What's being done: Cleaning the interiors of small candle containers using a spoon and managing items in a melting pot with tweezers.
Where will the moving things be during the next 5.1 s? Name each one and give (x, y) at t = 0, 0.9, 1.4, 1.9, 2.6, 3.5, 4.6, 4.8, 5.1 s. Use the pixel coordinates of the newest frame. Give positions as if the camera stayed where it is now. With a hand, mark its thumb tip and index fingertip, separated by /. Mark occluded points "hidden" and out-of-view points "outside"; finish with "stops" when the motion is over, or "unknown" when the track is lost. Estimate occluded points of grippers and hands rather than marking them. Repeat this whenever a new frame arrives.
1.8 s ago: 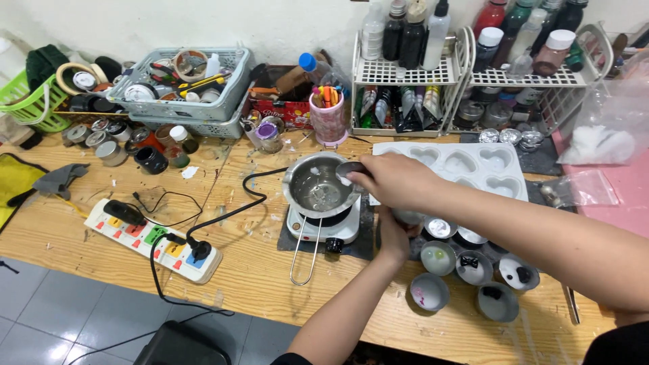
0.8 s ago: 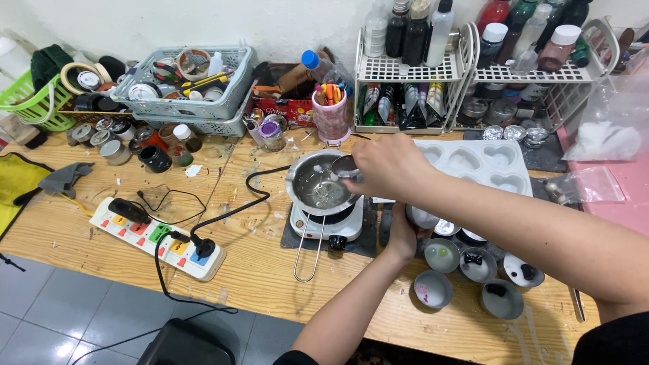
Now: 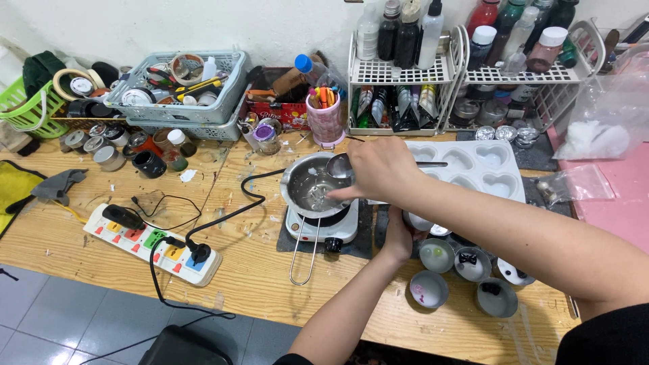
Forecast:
metal spoon: (353, 165) (447, 218) (433, 212) (432, 215) (426, 211) (426, 205) (424, 217) stops
left hand: (392, 194)/(422, 214) (395, 204)/(425, 201) (397, 207)/(421, 197) (393, 206)/(420, 198) (398, 215)/(412, 194) (396, 198)/(419, 191) (401, 202)/(425, 205) (404, 199)/(426, 206) (410, 199)/(432, 213)
right hand: (331, 197)/(372, 163) (454, 226)/(463, 217) (463, 224)/(462, 218) (466, 232)/(459, 218) (456, 228)/(456, 221) (454, 218)/(455, 211) (450, 231)/(444, 224) (449, 232)/(446, 226) (454, 242)/(448, 231)

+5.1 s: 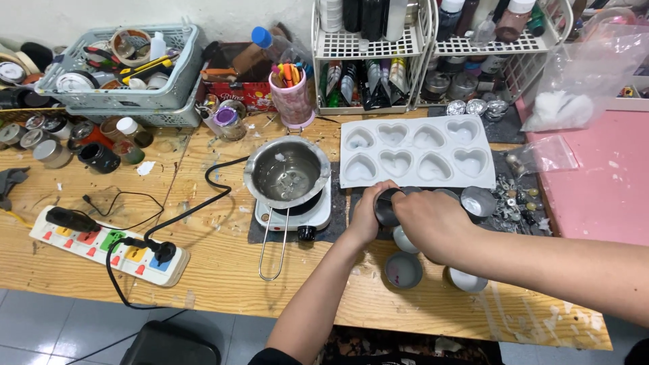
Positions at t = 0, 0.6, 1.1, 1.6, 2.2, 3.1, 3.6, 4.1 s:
metal spoon: (389, 202) (391, 230) (439, 232) (406, 193) (329, 146) (480, 200) (535, 182) (545, 238)
small gray candle tin: (387, 207) (390, 236) (398, 213) (371, 192) (385, 193) (414, 209) (378, 242) (378, 241)
left hand: (375, 182)/(397, 194) (399, 208)/(393, 240) (385, 192)/(397, 206) (351, 186)/(375, 192) (358, 181)/(384, 182) (411, 204)/(419, 191) (383, 227)/(386, 220) (389, 224)/(388, 212)
right hand: (417, 223)/(412, 213) (417, 242)/(414, 234) (409, 224)/(413, 225) (368, 181)/(383, 201) (317, 164)/(331, 147) (457, 206)/(457, 204) (512, 177)/(512, 176) (549, 230)/(544, 222)

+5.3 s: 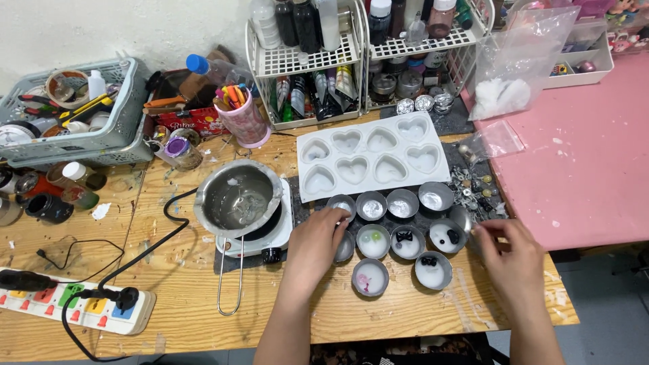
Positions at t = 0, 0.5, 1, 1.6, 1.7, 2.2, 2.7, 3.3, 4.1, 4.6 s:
metal spoon: (473, 235) (468, 249) stops
metal tweezers: hidden (493, 233) (528, 231) (410, 250) (397, 254) (297, 182) (233, 189) (224, 198) (256, 164) (271, 152)
left hand: (347, 225)/(345, 217) (354, 225)/(351, 218) (361, 226)/(357, 216) (372, 261)/(371, 242) (361, 260)/(360, 240) (233, 276)/(186, 264) (245, 281)/(234, 269) stops
right hand: (482, 232)/(485, 228) (488, 242)/(502, 236) (515, 226)/(531, 217) (414, 258)/(408, 245) (403, 258)/(395, 248) (308, 187)/(302, 177) (238, 200)/(235, 188) (231, 207)/(227, 198) (260, 163)/(261, 154) (276, 151)/(280, 142)

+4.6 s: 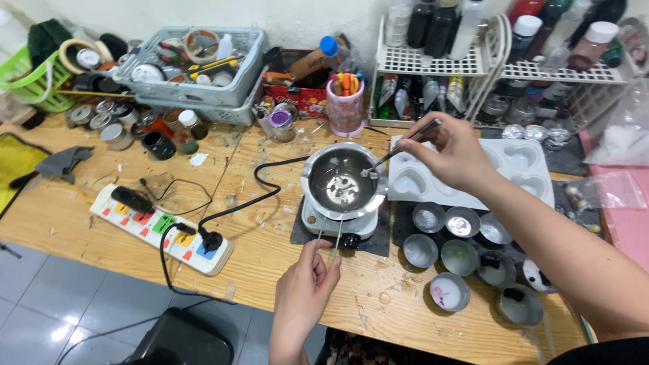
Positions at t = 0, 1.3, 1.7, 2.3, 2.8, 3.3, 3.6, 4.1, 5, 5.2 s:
metal tweezers: (404, 144) (639, 208) (618, 216) (642, 232) (648, 235) (639, 227) (637, 235) (625, 236) (647, 233) (600, 206)
right hand: (405, 145)/(410, 136) (626, 209)/(639, 211) (607, 213)/(626, 215) (634, 229)/(641, 226) (635, 232)/(645, 238) (622, 221)/(633, 225) (627, 232)/(636, 239) (617, 232)/(620, 239) outside (614, 213)/(620, 213)

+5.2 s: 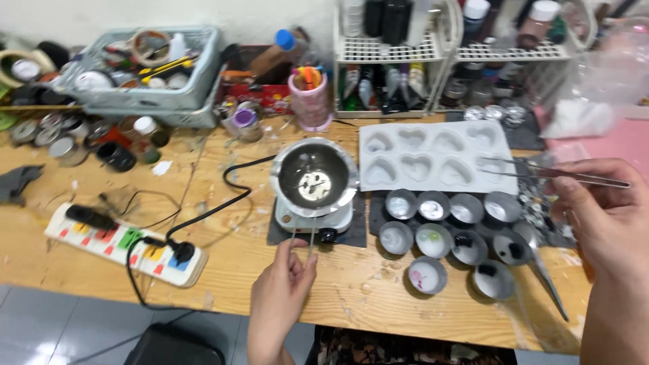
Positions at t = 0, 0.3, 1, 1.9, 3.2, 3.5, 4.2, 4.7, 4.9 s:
metal tweezers: (553, 174) (381, 176) (322, 169) (598, 185) (323, 175) (329, 167) (530, 146) (592, 204) (568, 178)
right hand: (565, 180)/(570, 180) (383, 181)/(377, 168) (319, 177)/(320, 169) (594, 186)/(606, 187) (326, 182)/(323, 171) (328, 173)/(330, 164) (534, 147)/(547, 145) (585, 204)/(604, 208) (567, 181)/(580, 184)

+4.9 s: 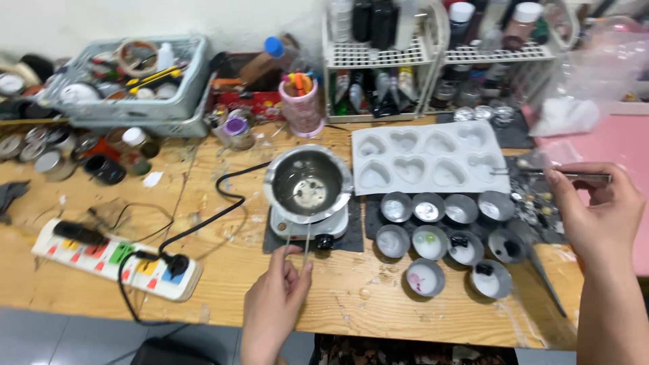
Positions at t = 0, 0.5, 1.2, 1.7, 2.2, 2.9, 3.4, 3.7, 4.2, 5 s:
metal tweezers: (553, 174) (318, 172) (343, 166) (604, 181) (541, 168) (299, 175) (328, 163) (451, 149) (585, 185) (322, 181)
right hand: (551, 178)/(564, 180) (317, 176)/(319, 165) (338, 172)/(341, 164) (601, 186)/(618, 186) (547, 170)/(557, 167) (307, 179)/(300, 172) (332, 167)/(328, 158) (461, 151)/(464, 140) (579, 186)/(597, 183) (320, 191)/(319, 178)

